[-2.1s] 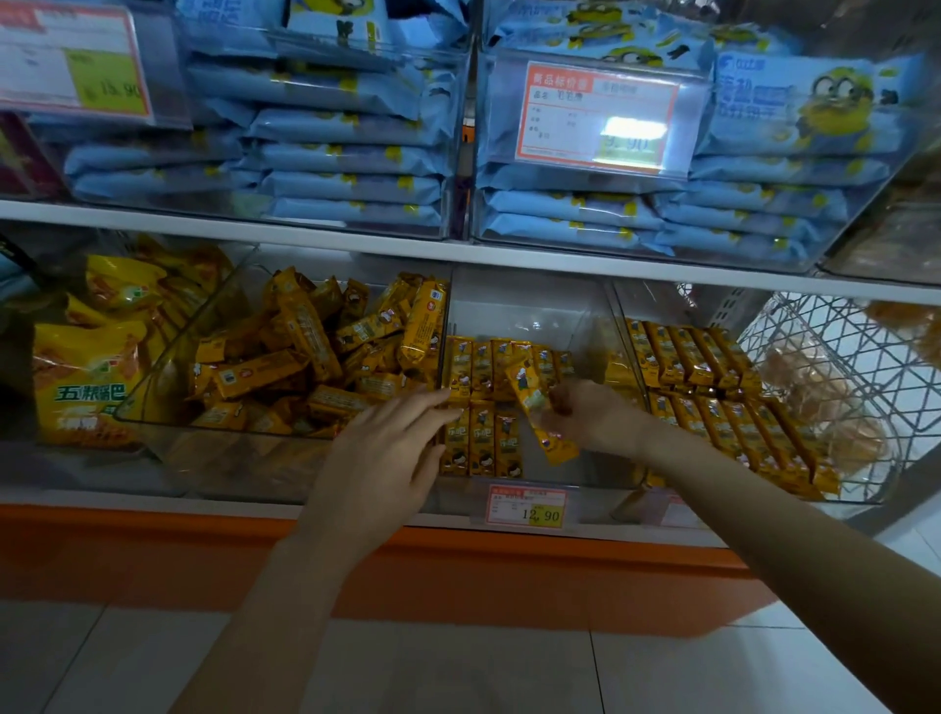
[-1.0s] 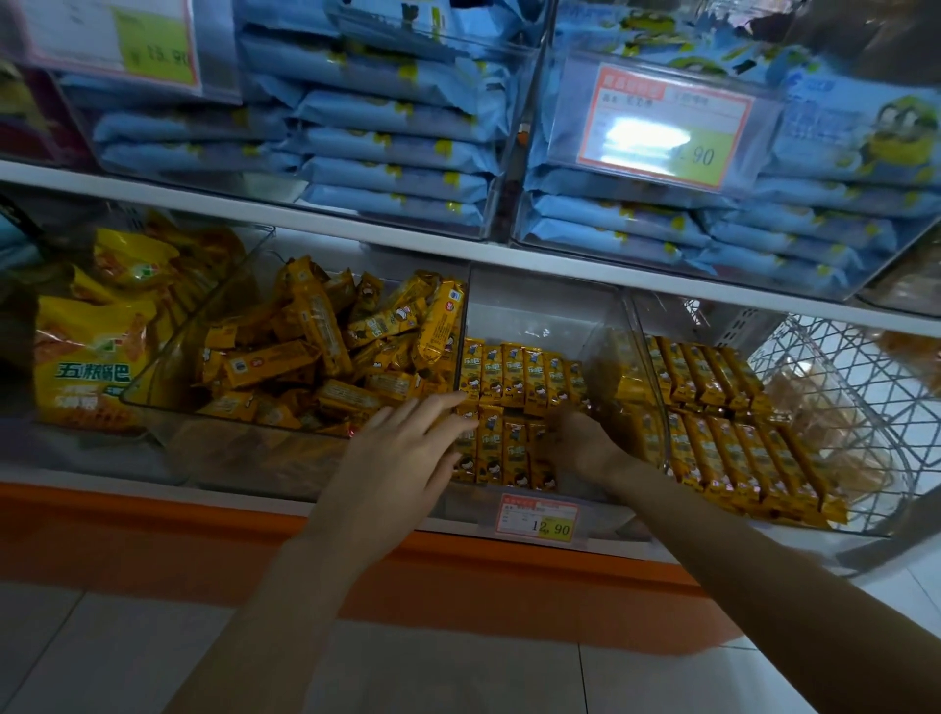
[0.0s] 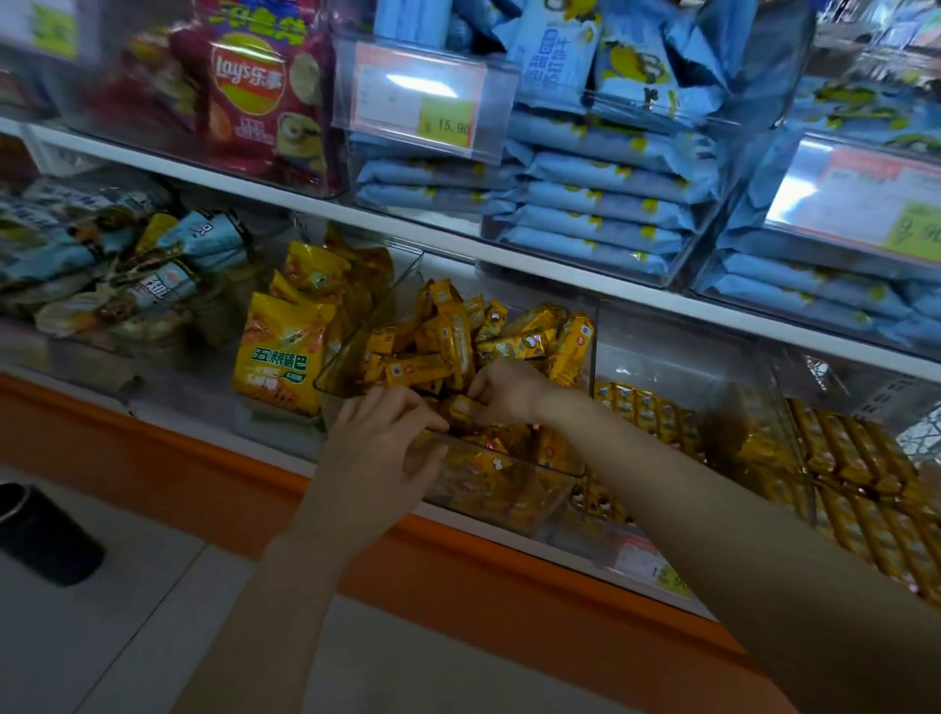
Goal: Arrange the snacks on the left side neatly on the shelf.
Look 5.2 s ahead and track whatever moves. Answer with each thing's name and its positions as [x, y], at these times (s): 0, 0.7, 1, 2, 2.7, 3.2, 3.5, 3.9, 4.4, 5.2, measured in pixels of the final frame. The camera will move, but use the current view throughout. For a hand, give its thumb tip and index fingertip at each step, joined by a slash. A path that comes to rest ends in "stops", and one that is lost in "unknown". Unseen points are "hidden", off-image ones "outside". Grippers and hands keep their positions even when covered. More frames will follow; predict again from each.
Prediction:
yellow wrapped snack bar: [465, 411] [479, 355] [460, 351] [466, 361] [534, 363] [618, 398] [613, 387] [616, 386] [641, 409] [709, 457]
yellow wrapped snack bar: [515, 409] [515, 409] [515, 409] [517, 392] [606, 395] [683, 432] [702, 477] [686, 505] [692, 510] [692, 510]
left hand: [445, 443]/[440, 432] [488, 395]/[475, 349] [473, 376]/[457, 331] [481, 386]/[470, 351] [564, 397]/[534, 351] [641, 427]/[628, 396] [635, 411]/[623, 389] [639, 411]/[622, 384] [654, 429]/[647, 407] [720, 493]/[696, 433]
right hand: [464, 417]/[466, 398] [479, 364]/[495, 338] [514, 359]/[526, 329] [508, 398]/[522, 350] [625, 404]/[604, 374] [693, 414]/[688, 400] [689, 440]/[704, 441] [688, 502]/[679, 473] [693, 426]/[683, 410] [729, 443]/[721, 422]

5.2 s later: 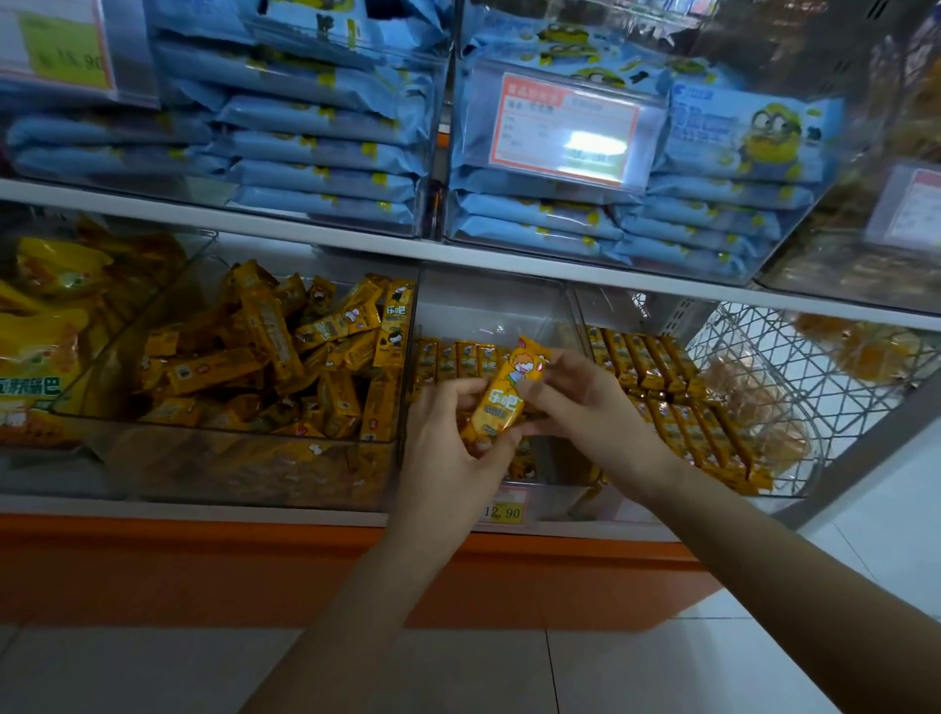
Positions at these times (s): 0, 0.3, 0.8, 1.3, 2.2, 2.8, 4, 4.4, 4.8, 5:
yellow wrapped snack bar: [504, 395] [517, 408] [551, 413] [544, 443] hidden hidden hidden [515, 454] stops
yellow wrapped snack bar: [272, 334] [272, 334] [272, 334] [272, 334] [272, 334] [226, 347] [62, 397] [148, 394] [225, 388] [272, 383]
yellow wrapped snack bar: [215, 368] [215, 368] [215, 368] [215, 368] [215, 368] hidden [156, 375] [208, 378] [253, 409] [313, 410]
left hand: [515, 426]/[489, 375] [524, 430]/[503, 389] [526, 489]/[525, 457] [516, 483]/[521, 451] [240, 422]/[233, 411] [159, 425]/[167, 413] [17, 374]/[45, 389] [147, 369]/[146, 374] [263, 391]/[235, 360] [317, 393]/[286, 355]
right hand: [516, 378]/[511, 360] [528, 380]/[519, 369] [542, 375]/[530, 354] [527, 411]/[526, 395] [296, 367]/[280, 322] [207, 369]/[218, 329] [121, 405]/[160, 406] [246, 409]/[228, 366] [263, 487]/[251, 431] [333, 404]/[345, 357]

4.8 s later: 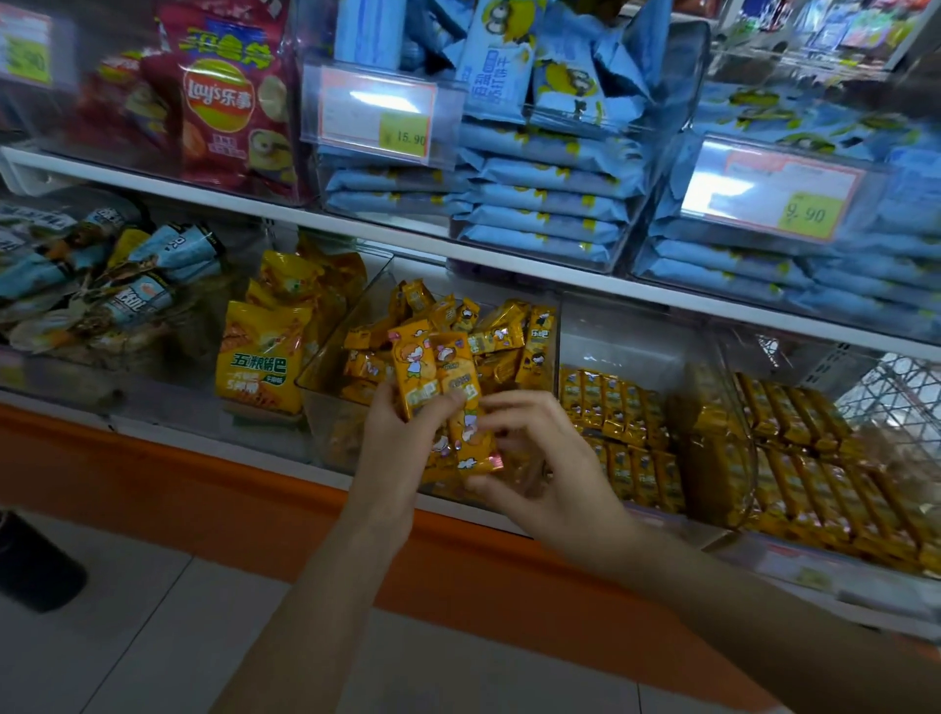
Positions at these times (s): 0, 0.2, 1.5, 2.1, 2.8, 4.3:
yellow wrapped snack bar: [419, 383] [458, 384] [522, 418] [529, 420] [527, 418] [593, 412]
yellow wrapped snack bar: [463, 402] [504, 410] [577, 446] [554, 446] [551, 446] hidden
left hand: [461, 389]/[440, 361] [508, 397]/[483, 361] [534, 402]/[539, 378] [539, 404]/[542, 380] [538, 400]/[545, 382] [576, 415]/[559, 384]
right hand: [471, 466]/[467, 419] [527, 407]/[531, 369] [575, 442]/[582, 449] [542, 452]/[563, 435] [540, 425]/[543, 416] [602, 400]/[588, 401]

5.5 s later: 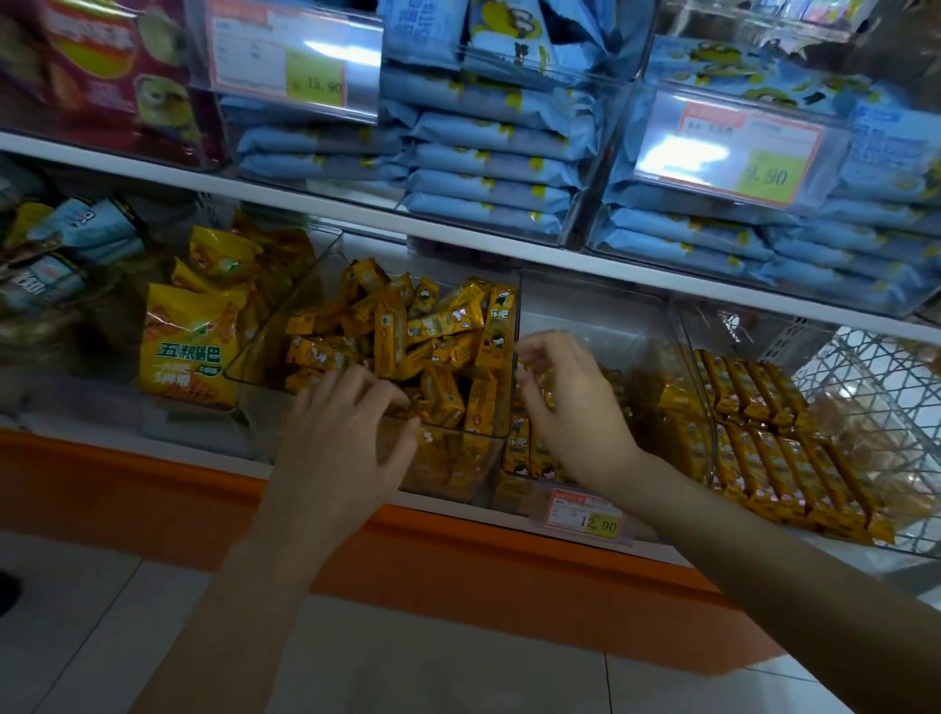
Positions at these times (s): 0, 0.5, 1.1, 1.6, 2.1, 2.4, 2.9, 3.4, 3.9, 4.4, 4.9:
yellow wrapped snack bar: [306, 381] [339, 387] [351, 358] [320, 369] [345, 366] [350, 372] [338, 374] [350, 381] [318, 379] [327, 376] [375, 373]
yellow wrapped snack bar: [444, 322] [444, 322] [444, 322] [428, 328] [429, 335] [434, 333] [434, 340] [414, 382] [385, 380] [393, 377] [431, 404]
yellow wrapped snack bar: hidden hidden hidden hidden hidden hidden hidden hidden [448, 352] [435, 333] [491, 355]
left hand: [412, 417]/[397, 412] [315, 415]/[317, 404] [312, 364]/[321, 347] [324, 350]/[302, 324] [352, 349]/[328, 324] [357, 351]/[345, 331] [350, 349]/[329, 341] [413, 358]/[364, 344] [376, 351]/[353, 345] [386, 351]/[359, 338] [435, 376]/[415, 354]
right hand: [520, 368]/[515, 345] [328, 399]/[345, 403] [372, 373]/[374, 345] [432, 337]/[429, 292] [450, 316]/[446, 306] [426, 359]/[439, 313] [470, 328]/[446, 342] [440, 389]/[425, 415] [463, 368]/[436, 318] [431, 340]/[427, 308] [519, 309]/[491, 322]

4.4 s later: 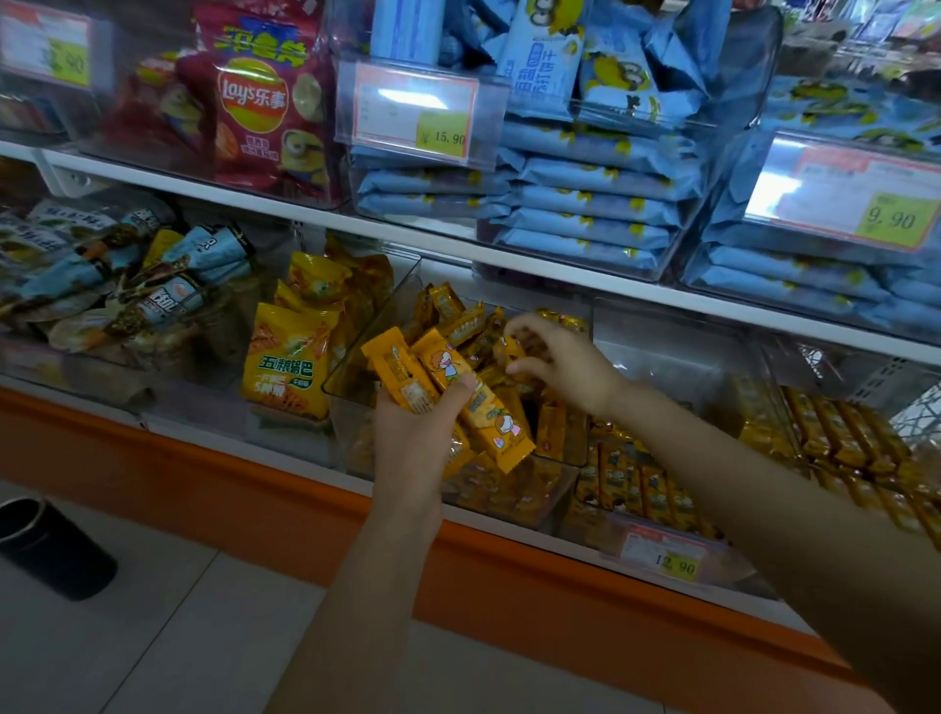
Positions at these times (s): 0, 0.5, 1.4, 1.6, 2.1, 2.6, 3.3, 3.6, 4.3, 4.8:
yellow wrapped snack bar: [413, 395] [460, 395] [679, 433] [725, 429] [752, 418] [749, 420] [725, 426] [684, 422] [588, 389] [552, 378]
yellow wrapped snack bar: [473, 399] [515, 429] [751, 474] [791, 466] [815, 452] [812, 451] [791, 458] [749, 434] [671, 402] [590, 384]
yellow wrapped snack bar: [510, 358] [573, 384] [794, 427] [889, 429] outside [906, 445] [919, 450] stops
left hand: [471, 374]/[444, 360] [518, 401]/[499, 378] [749, 443]/[717, 410] [789, 446]/[764, 423] [818, 430]/[790, 411] [810, 429]/[787, 410] [785, 437]/[765, 415] [717, 416]/[707, 394] [616, 375]/[592, 358] [575, 363]/[557, 352]
right hand: [506, 364]/[502, 333] [603, 340]/[573, 351] [784, 490]/[815, 440] [886, 480]/[918, 448] outside [923, 451]/[897, 423] [815, 451]/[794, 418] [724, 481]/[732, 398] [665, 400]/[672, 393] [589, 373]/[592, 391]

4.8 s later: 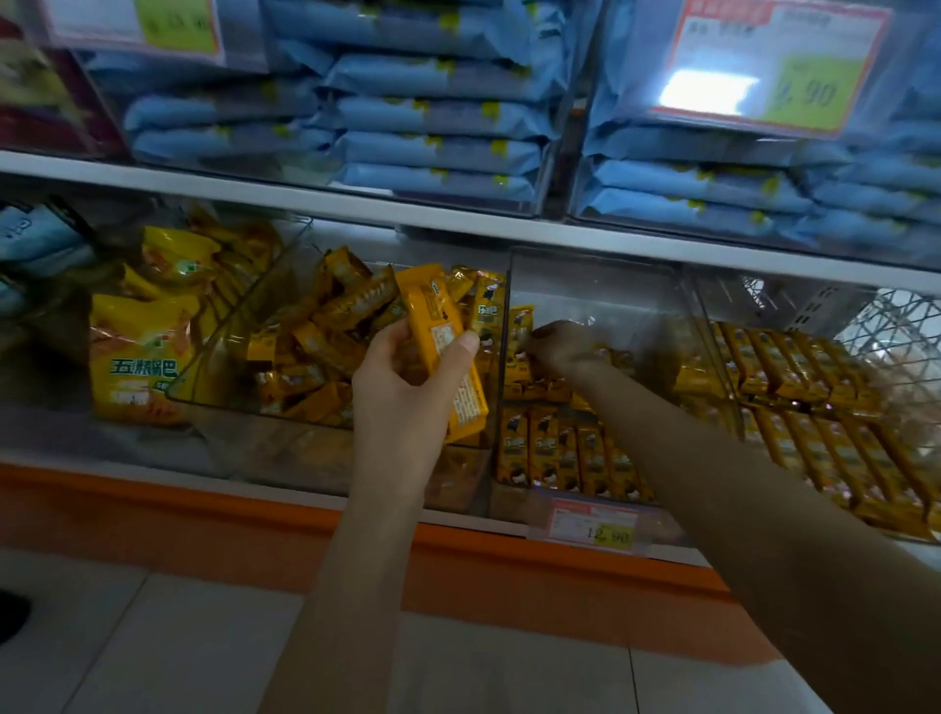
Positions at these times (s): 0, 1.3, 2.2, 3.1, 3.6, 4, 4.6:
yellow wrapped snack bar: [443, 350] [510, 370] [572, 349] [540, 357] [540, 355] hidden hidden
left hand: [466, 329]/[448, 317] [508, 341]/[518, 335] [508, 413]/[509, 415] [502, 407]/[506, 418] [508, 411]/[509, 411] [354, 429]/[350, 418] [271, 413]/[291, 407]
right hand: [519, 333]/[525, 351] [516, 410]/[527, 389] [583, 348]/[593, 334] [525, 372]/[545, 344] [535, 374]/[544, 346] [444, 330]/[427, 307] [320, 367]/[318, 325]

